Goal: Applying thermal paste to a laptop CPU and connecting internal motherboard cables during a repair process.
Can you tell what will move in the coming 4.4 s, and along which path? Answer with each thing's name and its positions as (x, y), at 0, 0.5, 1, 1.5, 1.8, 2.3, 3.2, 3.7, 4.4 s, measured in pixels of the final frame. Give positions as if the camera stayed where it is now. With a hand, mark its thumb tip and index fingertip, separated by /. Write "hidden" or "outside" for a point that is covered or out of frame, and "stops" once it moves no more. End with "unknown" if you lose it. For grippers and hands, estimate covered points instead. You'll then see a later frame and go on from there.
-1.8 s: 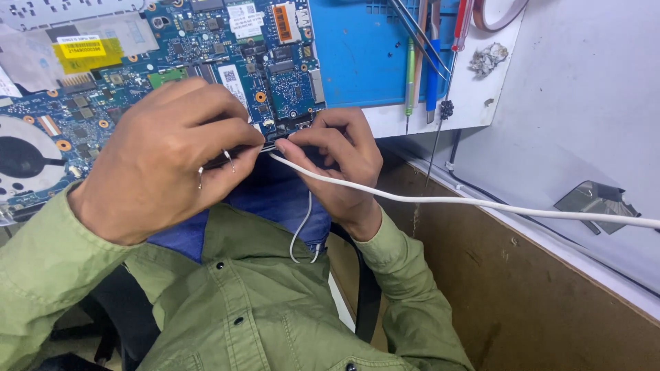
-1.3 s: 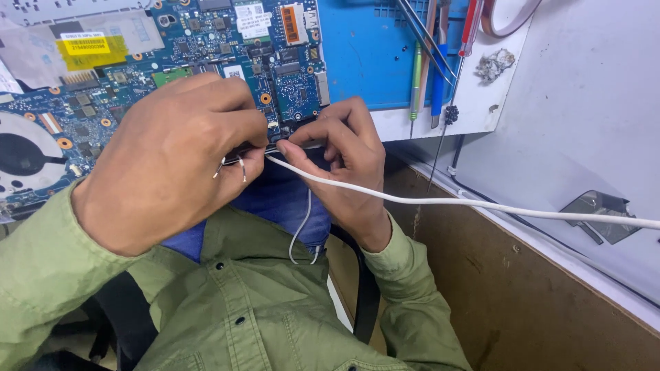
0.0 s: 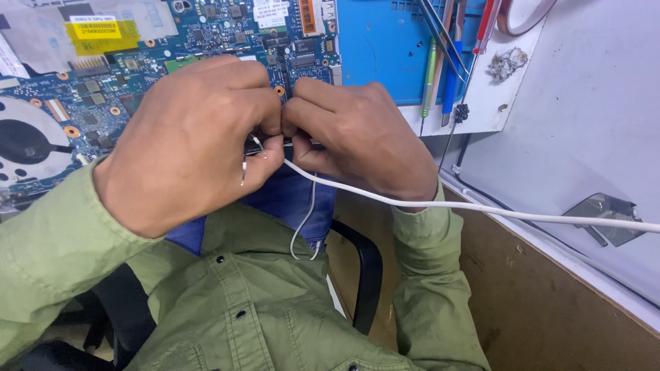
thin black antenna wires: (260, 141) (243, 156) (224, 159) (264, 139) (296, 128) (311, 120) (297, 126) (290, 129) (279, 136)
left hand: (273, 133)/(259, 139) (272, 140)/(268, 146) (277, 146)/(258, 131) (261, 120)/(259, 138) (280, 116)/(277, 120) (305, 116)/(305, 108) (284, 128)/(283, 121) (258, 112)/(267, 109) (265, 139)/(268, 125)
right hand: (302, 122)/(301, 128) (299, 135)/(306, 133) (301, 127)/(303, 129) (304, 130)/(296, 130) (324, 126)/(317, 134) (320, 116)/(327, 117) (303, 131)/(303, 125) (300, 129)/(303, 126) (273, 134)/(277, 140)

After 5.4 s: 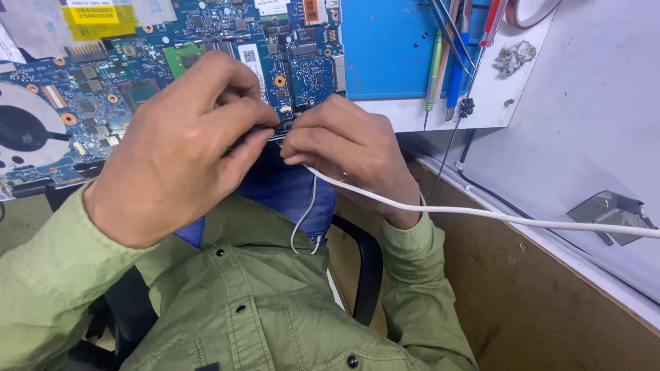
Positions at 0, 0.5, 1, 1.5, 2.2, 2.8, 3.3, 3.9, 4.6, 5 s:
thin black antenna wires: (283, 129) (309, 125) (320, 128) (312, 128) (284, 122) (285, 124) (284, 119) (304, 108) (325, 130) (300, 117)
left hand: (271, 131)/(267, 114) (274, 133)/(273, 118) (264, 110)/(249, 123) (294, 117)/(281, 112) (282, 120)/(265, 112) (272, 124)/(264, 126) (273, 117)/(265, 112) (285, 89)/(278, 104) (291, 123)/(269, 105) (284, 125)/(263, 114)
right hand: (281, 155)/(283, 146) (329, 127)/(333, 122) (332, 131)/(338, 131) (311, 129)/(320, 127) (283, 126)/(289, 105) (288, 120)/(296, 113) (283, 114)/(296, 111) (310, 109)/(319, 108) (297, 123)/(310, 123) (295, 117)/(307, 116)

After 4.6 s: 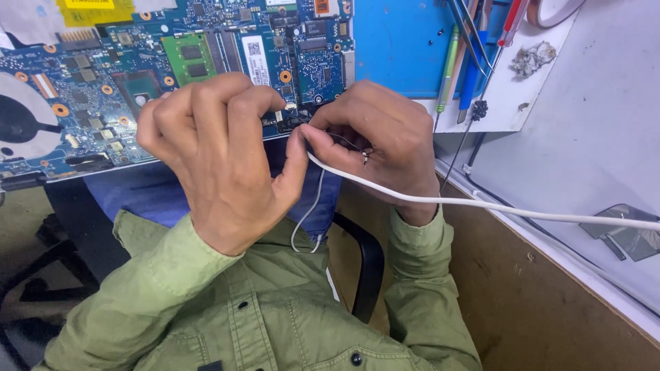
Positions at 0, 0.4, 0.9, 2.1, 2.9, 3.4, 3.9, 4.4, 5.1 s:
thin black antenna wires: (328, 133) (303, 118) (290, 121) (312, 130) (312, 119) (307, 125) (305, 121) (297, 118) (296, 85)
left hand: (293, 124)/(270, 105) (286, 126)/(264, 114) (262, 141)/(260, 135) (280, 124)/(282, 130) (303, 109)/(287, 126) (299, 119)/(285, 125) (292, 115)/(281, 130) (289, 111)/(280, 133) (275, 109)/(289, 115)
right hand: (298, 125)/(313, 125) (297, 119)/(310, 118) (297, 126)/(307, 113) (327, 125)/(340, 133) (319, 118)/(323, 116) (316, 128)/(310, 116) (312, 120)/(318, 109) (297, 113)/(302, 111) (272, 79)/(287, 76)

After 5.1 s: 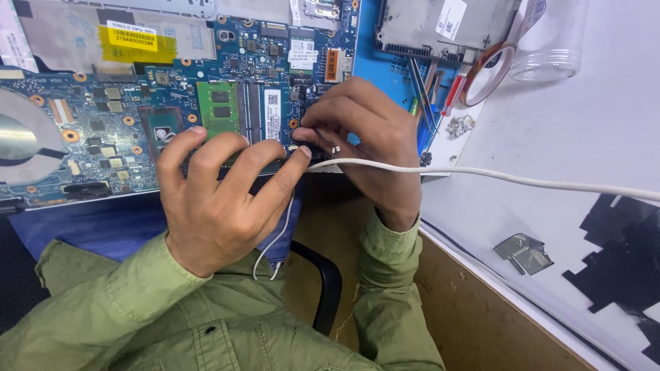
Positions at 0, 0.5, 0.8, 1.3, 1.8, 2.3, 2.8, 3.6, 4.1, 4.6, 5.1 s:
thin black antenna wires: (312, 133) (313, 126) (314, 128) (301, 131) (301, 97) (295, 96) (301, 99) (301, 100) (305, 98) (305, 102) (303, 113)
left hand: (291, 150)/(300, 155) (295, 160)/(298, 148) (297, 166)/(302, 150) (297, 175)/(299, 143) (300, 165)/(303, 138) (294, 166)/(302, 129) (290, 144)/(291, 119) (295, 129)/(291, 124) (301, 130)/(296, 130) (290, 136)/(287, 134) (292, 127)/(301, 136)
right hand: (296, 127)/(306, 125) (295, 128)/(318, 111) (325, 137)/(323, 127) (301, 116)/(307, 120) (306, 72)/(307, 59) (306, 66)/(311, 72) (300, 64)/(304, 64) (299, 67)/(308, 68) (304, 62)/(312, 69) (303, 65)/(314, 74) (302, 54)/(303, 71)

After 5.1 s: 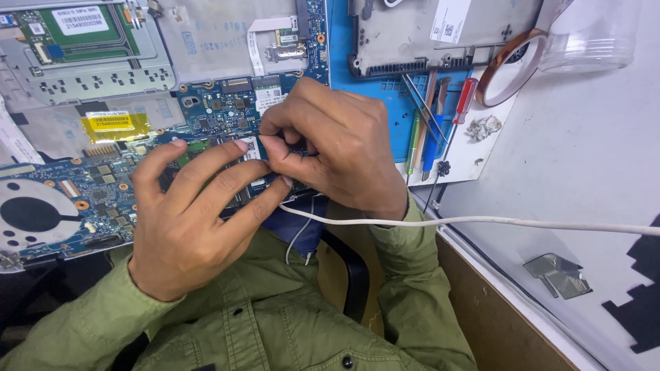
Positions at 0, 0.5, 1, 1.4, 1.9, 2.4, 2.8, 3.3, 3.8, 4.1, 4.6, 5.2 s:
thin black antenna wires: (278, 168) (285, 154) (290, 154) (287, 150) (282, 149) (276, 148) (276, 147) (277, 137) stops
left hand: (273, 179)/(282, 186) (275, 188)/(284, 175) (273, 185)/(285, 172) (273, 184)/(283, 174) (275, 179)/(281, 171) (278, 179)/(283, 166) (280, 174)/(281, 165) (283, 182)/(278, 151) stops
right hand: (269, 115)/(271, 134) (291, 123)/(297, 136) (299, 133)/(307, 140) (301, 123)/(313, 133) (279, 115)/(289, 126) (263, 130)/(273, 125) (263, 126)/(274, 121) (281, 122)/(291, 123) (282, 122)/(291, 128) (285, 117)/(295, 123) (288, 128)/(266, 109) (282, 121)/(287, 120)

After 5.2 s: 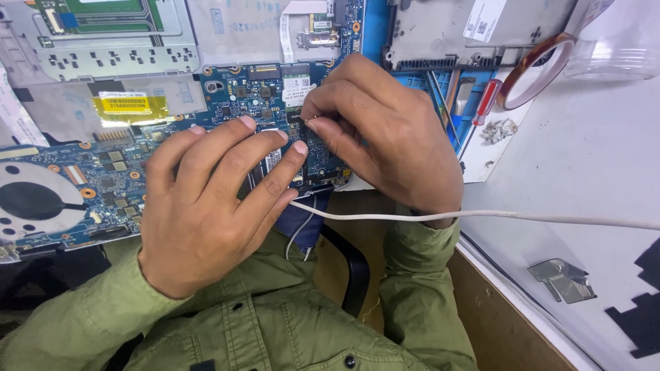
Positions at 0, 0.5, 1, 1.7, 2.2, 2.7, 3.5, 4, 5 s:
thin black antenna wires: (302, 132) (304, 131) (303, 139) (304, 137) (305, 138) (304, 138) (303, 136) (304, 136) (299, 152)
left hand: (299, 179)/(297, 145) (301, 180)/(296, 141) (297, 170)/(305, 156) (293, 171)/(300, 151) (293, 181)/(291, 145) (294, 177)/(297, 148) (293, 179)/(297, 148) (298, 182)/(293, 138) (288, 144)/(283, 110)
right hand: (309, 115)/(314, 114) (311, 108)/(313, 113) (301, 108)/(310, 118) (300, 113)/(315, 123) (306, 108)/(318, 122) (301, 112)/(314, 123) (308, 105)/(319, 125) (305, 109)/(316, 125) (295, 125)/(306, 118)

